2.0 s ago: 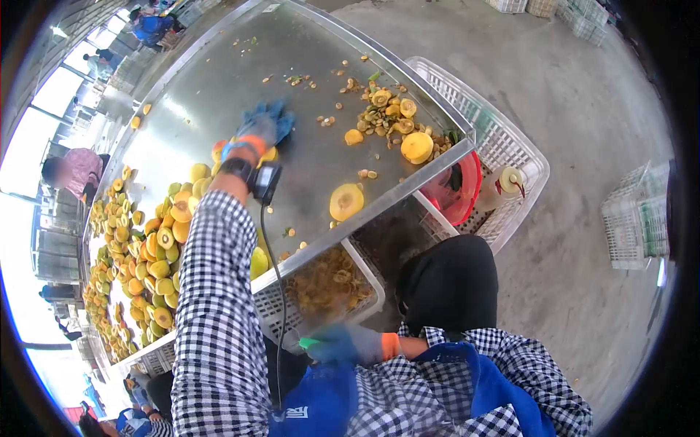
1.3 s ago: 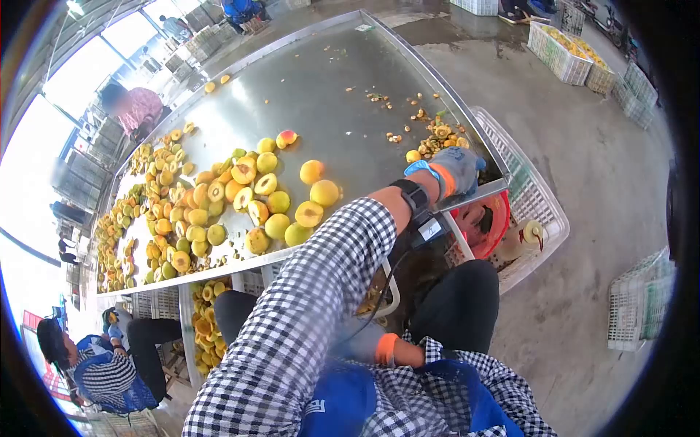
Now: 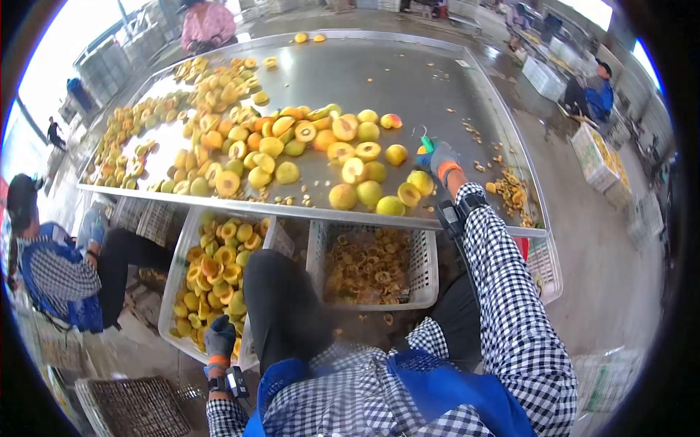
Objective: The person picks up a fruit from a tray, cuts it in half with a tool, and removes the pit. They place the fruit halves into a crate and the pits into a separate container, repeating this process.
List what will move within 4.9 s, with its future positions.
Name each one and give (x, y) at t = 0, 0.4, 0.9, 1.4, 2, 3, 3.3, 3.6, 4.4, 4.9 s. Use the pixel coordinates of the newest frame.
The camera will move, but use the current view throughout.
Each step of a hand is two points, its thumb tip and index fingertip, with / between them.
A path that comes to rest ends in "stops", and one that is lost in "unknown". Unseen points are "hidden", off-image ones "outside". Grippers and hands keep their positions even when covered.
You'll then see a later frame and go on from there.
green-handled pitting tool: (427, 143) (457, 118) (515, 157) (512, 168) (449, 180) (369, 300) (372, 298) (376, 291) (369, 307) (368, 315)
yellow peach half with pit: (476, 216) (476, 216) (476, 216) (476, 216) (434, 206) (344, 289) (354, 286) (356, 283) (363, 289) (352, 304)
orange peach half: (423, 151) (450, 125) (512, 164) (517, 160) (519, 168) stops
left hand: (228, 324)/(223, 317) (224, 321)/(220, 315) (231, 333)/(225, 326) (219, 304)/(208, 295) (236, 251)/(233, 235) (345, 283)/(351, 270) (353, 278)/(358, 261) (358, 277)/(359, 255) (365, 273)/(373, 274) (358, 292)/(372, 290)
right hand: (419, 158)/(426, 147) (445, 136)/(454, 112) (511, 169)/(520, 155) (510, 177)/(515, 168) (435, 196)/(443, 188) (367, 313)/(371, 297) (374, 308)/(377, 295) (382, 305)/(382, 292) (358, 332)/(359, 325) (359, 336)/(360, 323)

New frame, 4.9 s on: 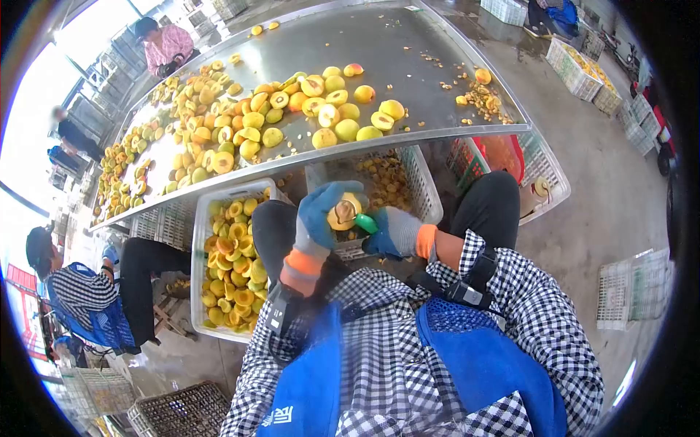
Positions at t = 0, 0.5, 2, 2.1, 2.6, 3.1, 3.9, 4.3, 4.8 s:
green-handled pitting tool: (365, 223) (361, 217) (375, 243) (375, 219) (378, 213) (389, 209) (338, 198) (339, 203) (355, 226)
yellow peach half with pit: (345, 211) (342, 208) (382, 215) (372, 187) hidden hidden hidden hidden hidden
yellow peach half: (324, 139) (324, 139) (324, 139) (324, 139) (324, 139) (309, 125) (318, 181) (327, 189) (354, 189)
left hand: (344, 193)/(358, 191) (344, 196)/(347, 190) (386, 194)/(394, 194) (367, 167)/(382, 168) (265, 173)/(252, 160) (306, 120)/(315, 115) (300, 170)/(316, 150) (316, 169)/(329, 161) (354, 169)/(363, 171)
right hand: (363, 245)/(361, 235) (362, 224)/(363, 214) (373, 271)/(359, 281) (378, 245)/(365, 257) (378, 235)/(369, 222) (388, 224)/(382, 215) (339, 198)/(346, 209) (341, 201)/(338, 225) (354, 199)/(345, 212)

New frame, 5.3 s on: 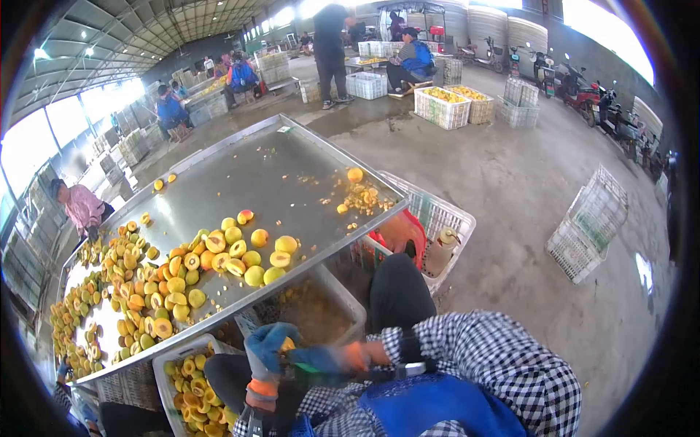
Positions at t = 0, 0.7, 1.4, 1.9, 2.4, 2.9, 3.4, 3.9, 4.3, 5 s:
green-handled pitting tool: (304, 366) (298, 354) (290, 318) (302, 329) (295, 316) (264, 304) (280, 308) (272, 324) (271, 332) (287, 350)
yellow peach half: (287, 345) (290, 330) (257, 313) hidden hidden hidden hidden hidden hidden hidden
yellow peach half with pit: (221, 262) (221, 262) (221, 262) (220, 258) (203, 287) (225, 298) (251, 310) (257, 324) (266, 327) (257, 319)
left hand: (282, 329)/(294, 334) (288, 311)/(300, 316) (249, 303)/(254, 298) (215, 260)/(210, 243) (200, 281)/(203, 270) (254, 314)/(255, 305) (238, 302)/(241, 296) (249, 315)/(245, 307) (245, 312)/(257, 312) (232, 308)/(243, 311)
right hand: (298, 370)/(280, 359) (296, 344)/(290, 369) (287, 310)/(290, 332) (305, 343)/(295, 337) (297, 328)/(292, 324) (260, 308)/(262, 302) (280, 319)/(276, 307) (271, 331)/(283, 323) (274, 343)/(277, 344) (269, 330)/(273, 324)

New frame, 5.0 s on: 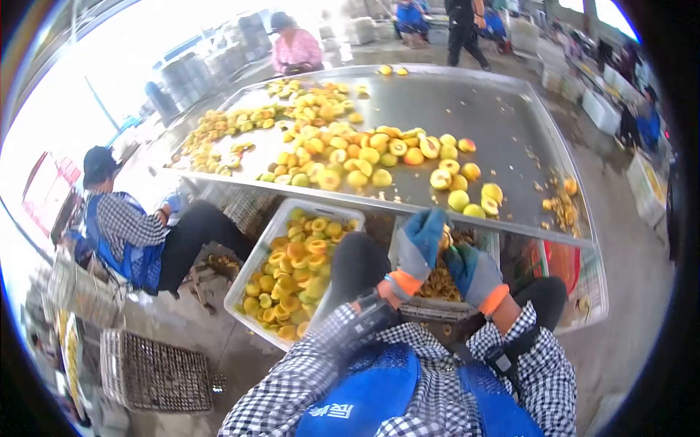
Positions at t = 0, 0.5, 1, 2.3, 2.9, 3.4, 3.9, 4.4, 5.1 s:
green-handled pitting tool: (447, 282) (448, 301) (475, 295) (455, 274) (452, 275) (469, 232) (450, 236) (458, 244) (438, 264)
yellow peach half with pit: (444, 237) (451, 271) (472, 267) (353, 230) hidden hidden hidden hidden hidden
pale yellow peach half: (441, 179) (441, 179) (441, 179) (441, 179) (448, 179) (449, 233) (435, 231) (423, 230) (428, 245)
left hand: (439, 213)/(445, 222) (457, 252)/(457, 257) (479, 261)/(473, 263) (338, 222)/(339, 212) (453, 190)/(444, 174) (455, 235)/(459, 220) (438, 238)/(439, 234) (415, 210)/(425, 214) (423, 223)/(434, 228)
right hand: (450, 255)/(452, 252) (445, 290)/(432, 303) (479, 279)/(452, 300) (451, 284)/(452, 283) (447, 293)/(446, 276) (458, 240)/(463, 226) (446, 240)/(447, 229) (450, 255)/(455, 241) (436, 273)/(439, 263)

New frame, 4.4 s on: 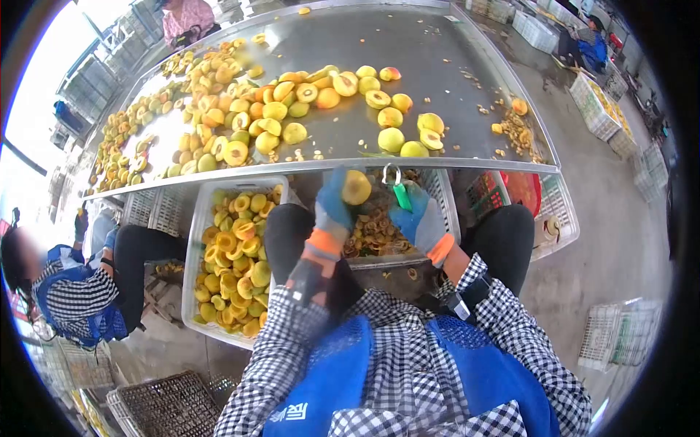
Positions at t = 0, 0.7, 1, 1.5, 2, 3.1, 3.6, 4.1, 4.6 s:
green-handled pitting tool: (401, 194) (382, 228) (376, 227) (387, 251) (395, 261) (399, 269) (385, 269) (391, 282) (389, 271)
pale yellow peach half: (354, 187) (366, 210) (371, 208) (381, 230) (389, 240) (399, 246) (381, 245) (387, 263) (391, 255)
left hand: (338, 167)/(352, 168) (351, 186)/(366, 186) (358, 186)/(373, 188) (388, 197)/(395, 207) (399, 211)/(402, 221) (399, 209)/(414, 231) (375, 206)/(393, 223) (387, 222)/(403, 245) (395, 223)/(402, 234)
right hand: (395, 210)/(397, 191) (382, 240)/(383, 226) (365, 247)/(364, 236) (378, 282)/(370, 272) (387, 297)/(383, 289) (387, 301)/(383, 294) (368, 303)/(366, 297) (381, 309)/(379, 304) (379, 306)/(377, 300)

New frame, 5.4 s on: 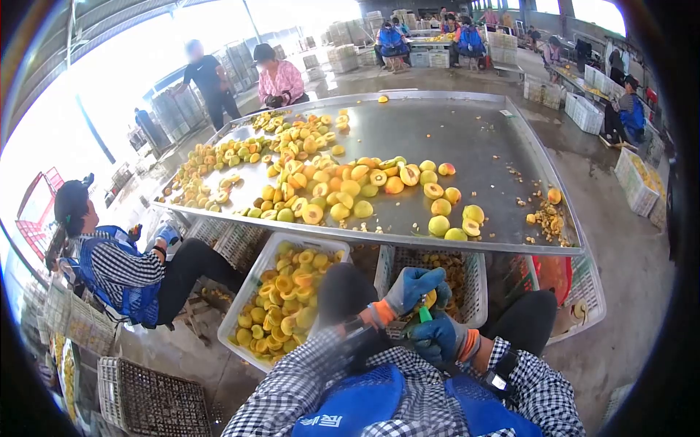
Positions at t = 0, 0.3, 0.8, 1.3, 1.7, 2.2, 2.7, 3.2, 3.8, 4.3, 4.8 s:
green-handled pitting tool: (424, 314) (431, 309) (449, 293) (423, 315) (436, 312) (439, 307) (434, 311) (459, 263) (434, 276) (433, 288) (426, 289)
pale yellow peach half: (430, 297) (435, 292) (333, 251) hidden hidden hidden hidden hidden hidden hidden hidden
large yellow peach half: (472, 214) (472, 214) (472, 214) (478, 218) (444, 212) (402, 204) (418, 217) (414, 216) (415, 264) (412, 282) (408, 277)
left hand: (442, 271)/(445, 292) (446, 265)/(449, 283) (338, 253)/(338, 246) (482, 228)/(488, 205) (406, 219)/(400, 202) (410, 207)/(415, 185) (425, 225)/(421, 205) (414, 198)/(431, 205) (427, 267)/(420, 242) (423, 281)/(425, 253) (412, 255)/(424, 256)
right hand: (411, 333)/(423, 336) (419, 326)/(426, 329) (442, 303)/(443, 307) (421, 327)/(424, 321) (435, 322)/(435, 317) (434, 318)/(437, 309) (434, 321)/(436, 312) (457, 273)/(456, 266) (434, 281)/(441, 284) (434, 295)/(440, 294) (427, 295)/(428, 289)

